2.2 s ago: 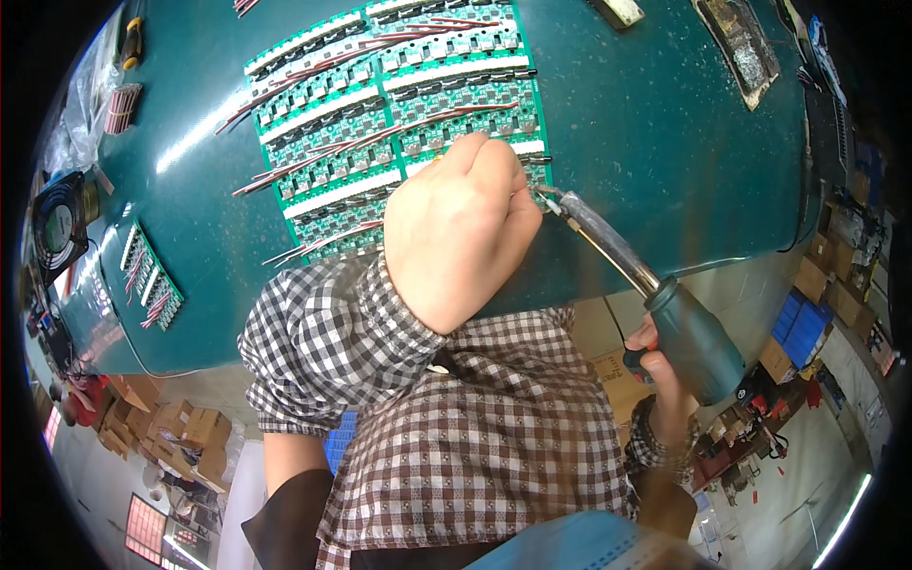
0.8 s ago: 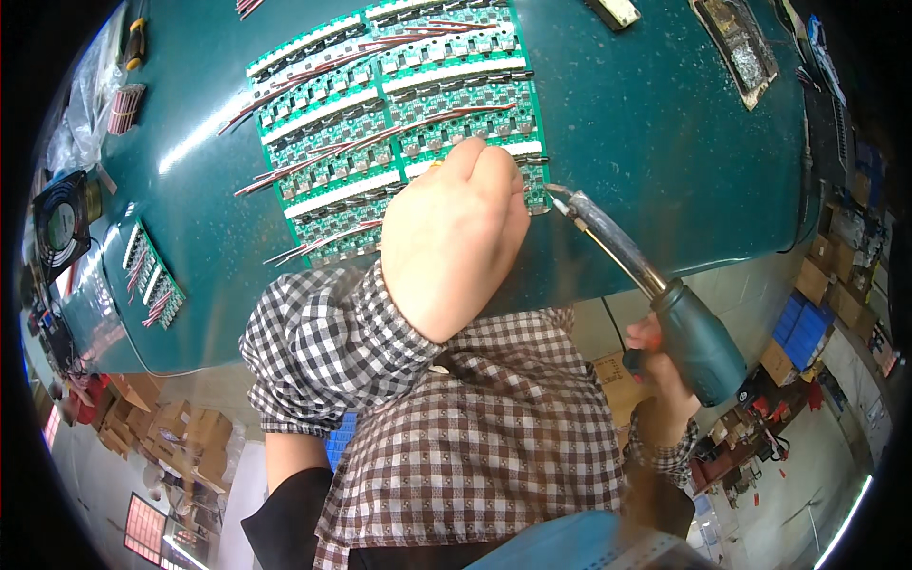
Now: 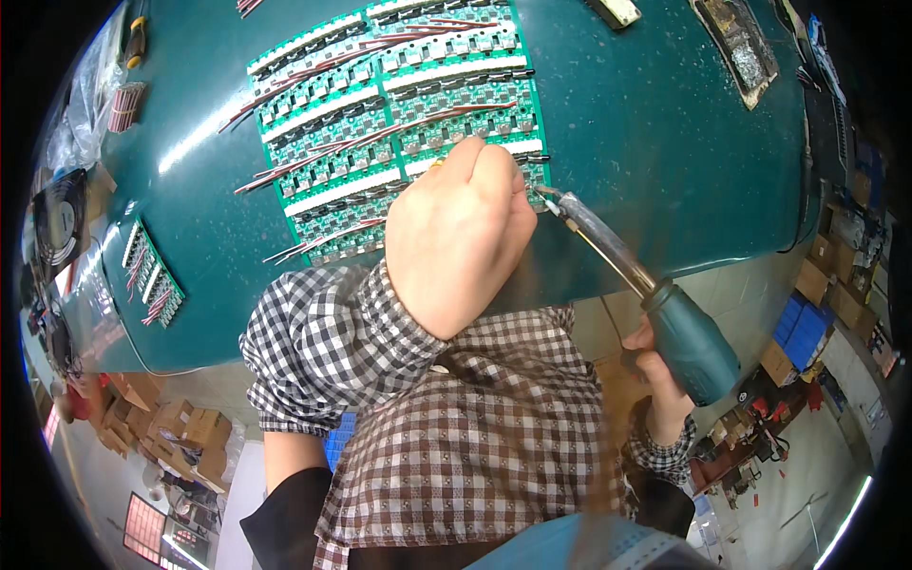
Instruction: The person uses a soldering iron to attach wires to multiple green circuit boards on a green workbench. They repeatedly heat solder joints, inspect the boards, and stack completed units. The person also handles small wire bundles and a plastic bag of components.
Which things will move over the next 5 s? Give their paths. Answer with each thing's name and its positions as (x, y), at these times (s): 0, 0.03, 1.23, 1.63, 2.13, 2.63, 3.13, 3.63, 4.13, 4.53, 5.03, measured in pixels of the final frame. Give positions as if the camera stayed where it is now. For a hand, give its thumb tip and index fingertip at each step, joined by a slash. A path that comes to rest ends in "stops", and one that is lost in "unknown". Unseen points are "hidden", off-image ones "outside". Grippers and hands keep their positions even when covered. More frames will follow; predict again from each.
teal soldering gun: (670, 312) (670, 312) (696, 305) (737, 267) (792, 198) (794, 156) (783, 152) stops
green circuit board panel with wires: (459, 100) (459, 100) (459, 100) (459, 100) (442, 103) (446, 107) (478, 36) (365, 61) (375, 61) stops
left hand: (510, 193)/(500, 188) (510, 193)/(499, 188) (511, 195)/(499, 187) (496, 209)/(490, 177) (412, 61)/outside (427, 45)/(386, 6) outside (197, 91)/(214, 75) (215, 85)/(233, 75) (220, 84)/(241, 72) (218, 89)/(242, 76)
right hand: (623, 361)/(660, 306) (623, 361)/(660, 305) (662, 350)/(668, 305) (749, 285)/(707, 261) (801, 196)/(778, 184) (793, 159)/(749, 167) (659, 201)/(680, 85) (610, 129)/(621, 7) (595, 134)/(621, 11) (588, 150)/(620, 20) (583, 156)/(610, 24)

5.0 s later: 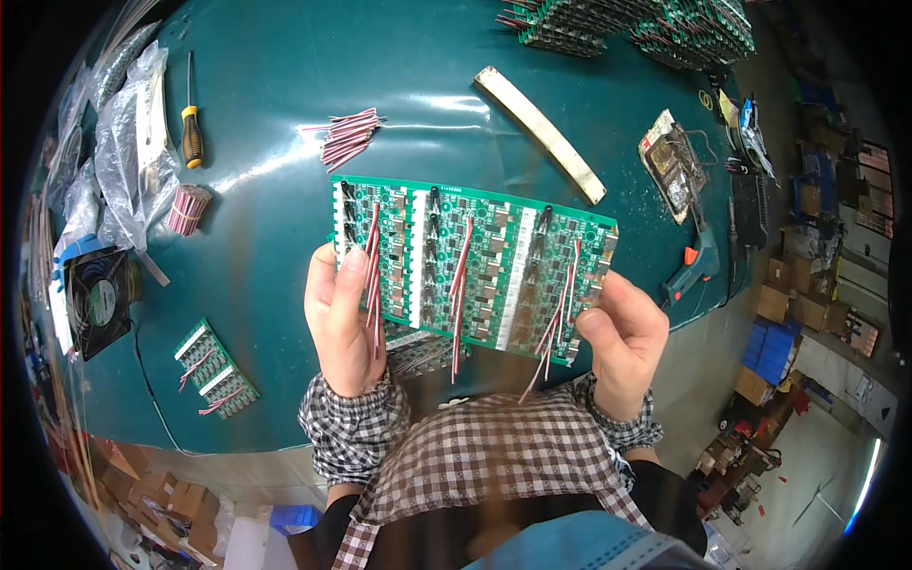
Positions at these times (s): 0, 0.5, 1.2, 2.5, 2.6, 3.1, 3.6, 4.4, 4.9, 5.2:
teal soldering gun: (705, 242) (705, 242) (705, 242) (738, 284) (759, 294) (715, 325) (669, 355) (684, 342) (731, 314) (697, 336)
green circuit board panel with wires: (470, 266) (467, 267) (512, 261) stops
left hand: (351, 254)/(358, 241) (351, 254)/(352, 241) (466, 219)/(439, 184) (527, 323)/(530, 321) (526, 323)/(529, 320) (607, 319)/(605, 298) (613, 301)/(612, 296) (548, 311)/(540, 294) (525, 328)/(531, 324) (525, 322)/(531, 323)
right hand: (575, 326)/(592, 263) (576, 319)/(587, 266) (563, 340)/(560, 321) (725, 288)/(730, 272) (743, 297)/(745, 279) (706, 330)/(695, 314) (666, 368)/(644, 357) (688, 352)/(666, 347) (714, 311)/(708, 300) (703, 346)/(680, 341)

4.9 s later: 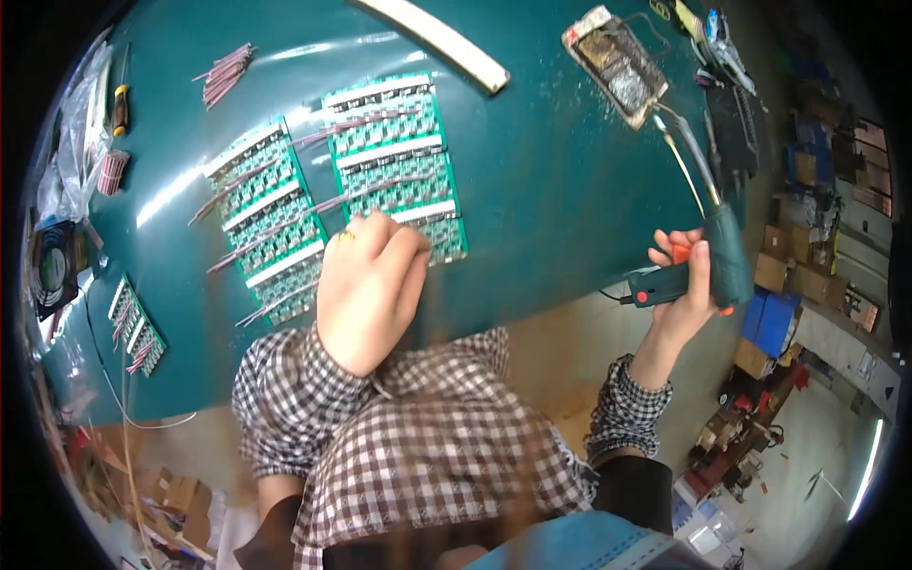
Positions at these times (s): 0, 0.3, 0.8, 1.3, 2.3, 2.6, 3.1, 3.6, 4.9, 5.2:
teal soldering gun: (722, 239) (677, 270) (619, 312) (594, 319) (586, 329) (586, 328) (588, 328) (585, 328) (638, 287) (655, 256)
left hand: (419, 258)/(420, 250) (420, 252)/(422, 249) (426, 246)/(427, 246) (432, 248)/(433, 245) stops
right hand: (699, 237)/(690, 225) (688, 287)/(655, 281) (612, 346)/(601, 313) (580, 359)/(578, 323) (556, 371)/(577, 334) (556, 370)/(578, 332) (556, 371)/(577, 336) (554, 371)/(578, 335) (640, 311)/(616, 298) (670, 274)/(635, 267)

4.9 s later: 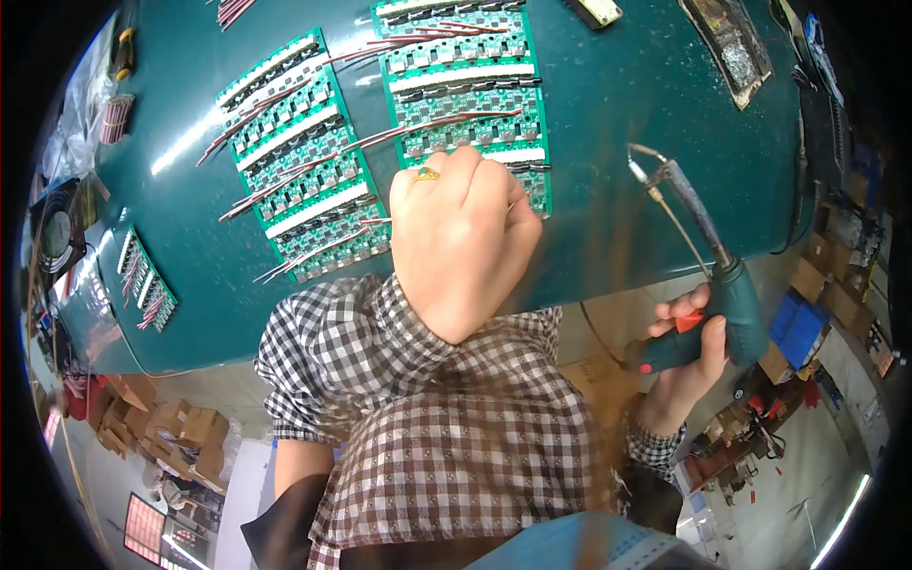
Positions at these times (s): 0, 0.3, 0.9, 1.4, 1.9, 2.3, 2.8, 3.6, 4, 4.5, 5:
teal soldering gun: (728, 291) (744, 257) (759, 226) (766, 201) (764, 190) (767, 187) (767, 185) (774, 173) (766, 156) stops
green circuit board panel with wires: (463, 103) (463, 103) (461, 111) (481, 144) (451, 128) (453, 130) (456, 133) (446, 119) (462, 130) (490, 137) (506, 152)
left hand: (502, 199)/(505, 200) (504, 202)/(506, 201) (454, 59)/outside (276, 60)/(277, 11) (243, 87)/(265, 42) unknown
right hand: (721, 316)/(695, 292) (752, 279)/(718, 261) (761, 242)/(737, 222) (771, 220)/(751, 202) (772, 204)/(750, 188) (772, 203)/(750, 188) (773, 200)/(752, 188) (786, 176)/(768, 170) (789, 171)/(737, 157) (784, 190)/(766, 169) (687, 145)/(649, 85)

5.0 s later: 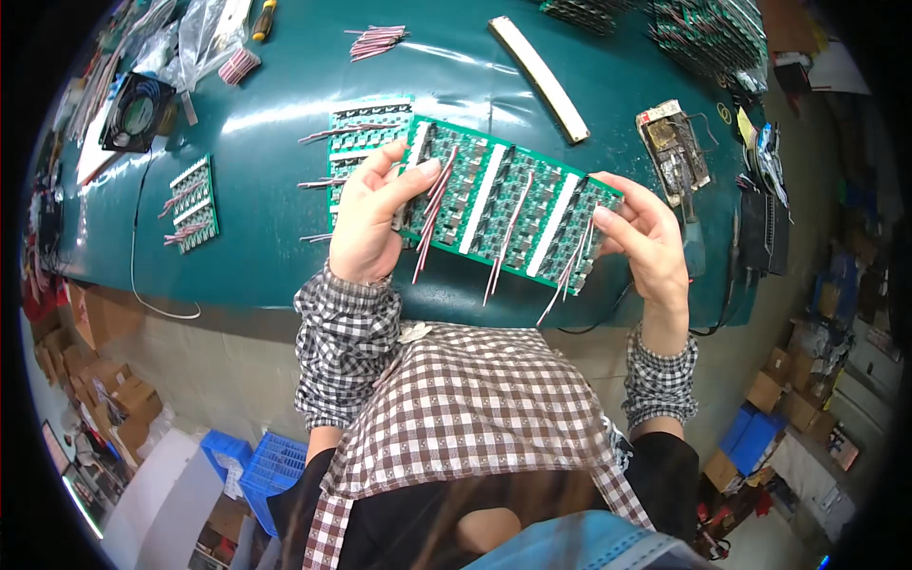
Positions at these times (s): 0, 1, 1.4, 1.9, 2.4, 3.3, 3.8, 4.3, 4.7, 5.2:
green circuit board panel with wires: (504, 204) (429, 163) (445, 158) (519, 153) (599, 137) (585, 143) (576, 145) (555, 140) (551, 143) (546, 147)
left hand: (427, 167)/(425, 140) (322, 136)/(362, 113) (359, 135)/(389, 107) (363, 156)/(355, 114) (307, 195)/(299, 177) (335, 210)/(324, 178) (360, 215)/(348, 194) (373, 156)/(372, 134) (376, 157)/(369, 146) (343, 155)/(337, 147)
right hand: (605, 207)/(593, 177) (547, 194)/(541, 172) (544, 202)/(540, 178) (585, 195)/(575, 170) (619, 213)/(604, 187) (606, 213)/(591, 185) (597, 210)/(585, 181) (585, 204)/(570, 176) unknown

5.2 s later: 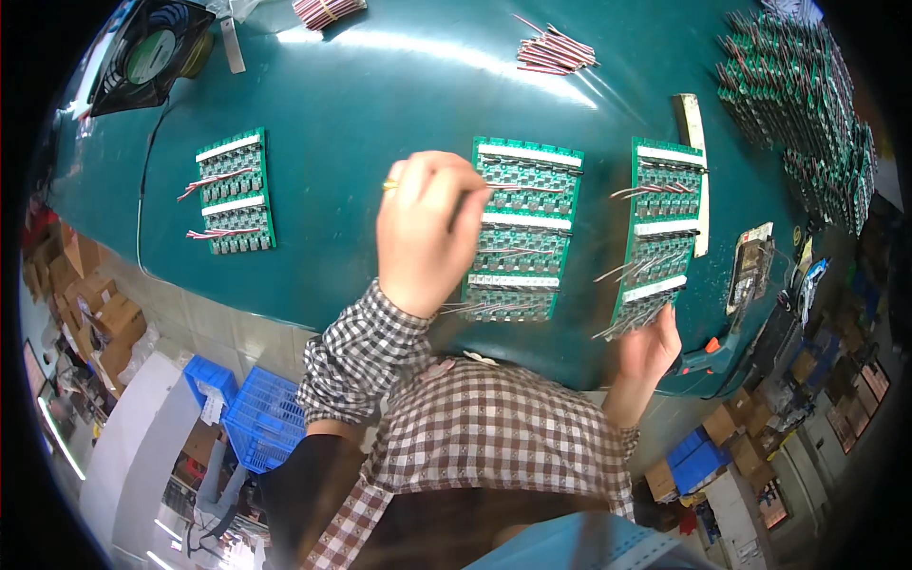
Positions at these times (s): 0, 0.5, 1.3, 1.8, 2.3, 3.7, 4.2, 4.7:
green circuit board panel with wires: (660, 232) (577, 218) (601, 220) (535, 220) (520, 229) (849, 142) (822, 77) (823, 82)
green circuit board panel with wires: (520, 229) (520, 229) (520, 229) (520, 229) (514, 231) (834, 129) (810, 73) (812, 77)
left hand: (474, 192)/(473, 186) (411, 216)/(403, 199) (420, 221)/(415, 202) (424, 218)/(420, 202) (424, 210)/(444, 192) unknown
right hand: (669, 308)/(666, 272) (612, 300)/(626, 257) (624, 298)/(641, 260) (565, 293)/(592, 248) (545, 293)/(567, 261) (827, 214)/(850, 205) (833, 135)/(843, 127) (857, 146)/(843, 130)

